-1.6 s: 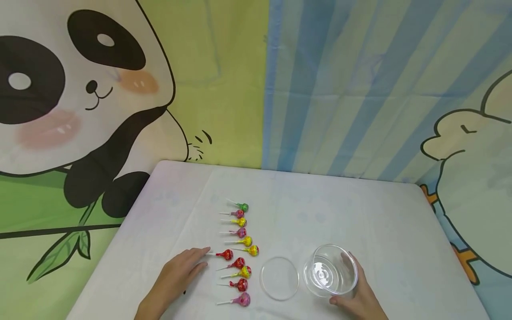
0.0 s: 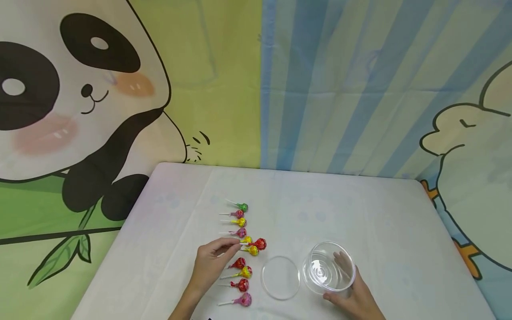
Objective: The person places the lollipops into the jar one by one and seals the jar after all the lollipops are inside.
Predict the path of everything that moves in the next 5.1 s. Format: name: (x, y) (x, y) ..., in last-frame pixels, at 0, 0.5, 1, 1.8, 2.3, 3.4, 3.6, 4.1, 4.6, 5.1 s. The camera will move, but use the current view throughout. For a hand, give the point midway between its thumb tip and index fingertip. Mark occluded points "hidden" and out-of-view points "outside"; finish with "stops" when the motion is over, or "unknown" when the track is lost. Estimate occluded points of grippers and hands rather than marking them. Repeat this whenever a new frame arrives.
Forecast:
red lollipop: (259, 244) (296, 254) (323, 259) (321, 274) stops
left hand: (238, 247) (272, 253) (302, 256) (318, 262) (282, 255) (224, 299) (225, 300) (225, 307) (227, 306) (226, 294)

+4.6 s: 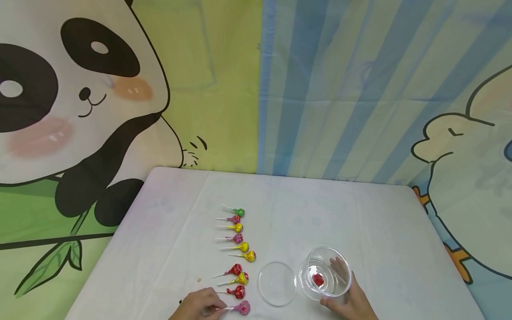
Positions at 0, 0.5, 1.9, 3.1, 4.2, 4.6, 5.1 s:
pink lollipop: (242, 308) (243, 297) (292, 274) (316, 278) stops
left hand: (224, 313) (223, 300) (270, 278) (298, 275) (251, 253) (246, 249) (227, 214)

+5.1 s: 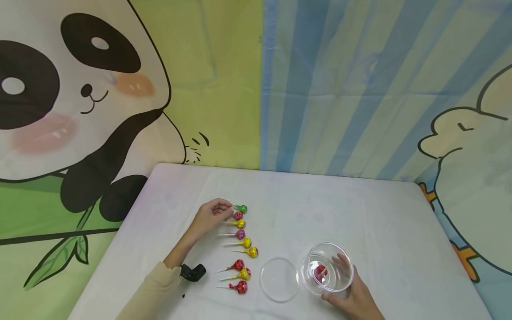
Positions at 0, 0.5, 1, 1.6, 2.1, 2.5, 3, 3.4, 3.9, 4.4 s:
green lollipop: (242, 209) (242, 209) (242, 209) (242, 209) (241, 208) (252, 203) (269, 218) (284, 232) (308, 255) (314, 260)
left hand: (229, 211) (225, 201) (227, 204) (227, 205) (227, 202) (235, 200) (250, 213) (264, 226) (287, 246) (294, 253)

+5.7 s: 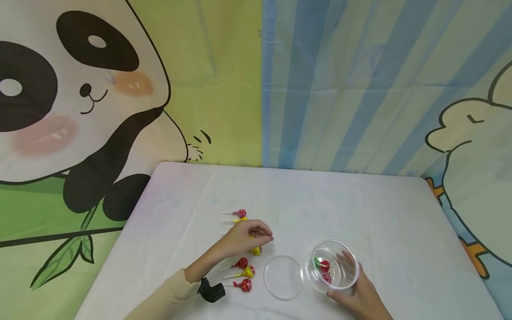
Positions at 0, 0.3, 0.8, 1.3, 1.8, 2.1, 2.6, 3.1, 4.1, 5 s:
yellow lollipop: (243, 220) (243, 220) (243, 220) (243, 220) (244, 221) (245, 222) (244, 222) (246, 219) (273, 238) (308, 256)
left hand: (269, 240) (234, 219) (227, 222) (228, 224) (227, 225) (229, 225) (228, 220) (229, 220) (254, 236) (287, 252)

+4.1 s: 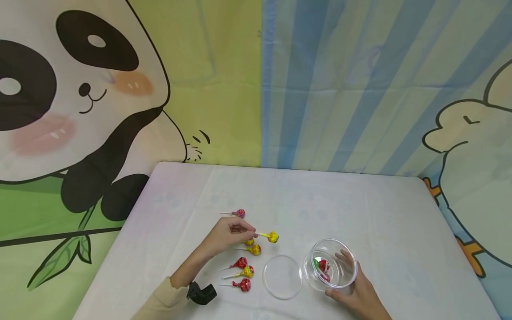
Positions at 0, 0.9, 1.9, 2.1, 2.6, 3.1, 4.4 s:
yellow lollipop: (272, 237) (307, 256) (312, 276) stops
left hand: (253, 236) (286, 251) (296, 253) (290, 252) (266, 252) (219, 257) (224, 270)

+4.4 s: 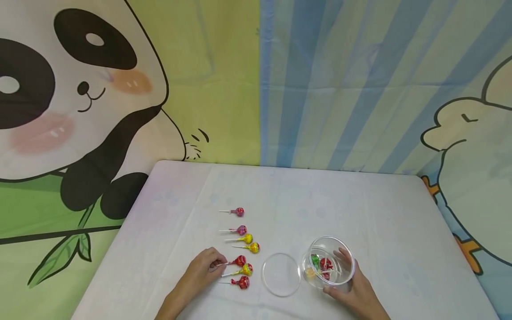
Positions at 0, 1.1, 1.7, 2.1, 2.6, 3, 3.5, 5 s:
red lollipop: (239, 260) (233, 247) (238, 247) (245, 248) (270, 251) (286, 255) (311, 261) (317, 278)
left hand: (223, 268) (216, 250) (221, 250) (227, 251) (251, 253) (267, 256) (292, 259) (268, 250)

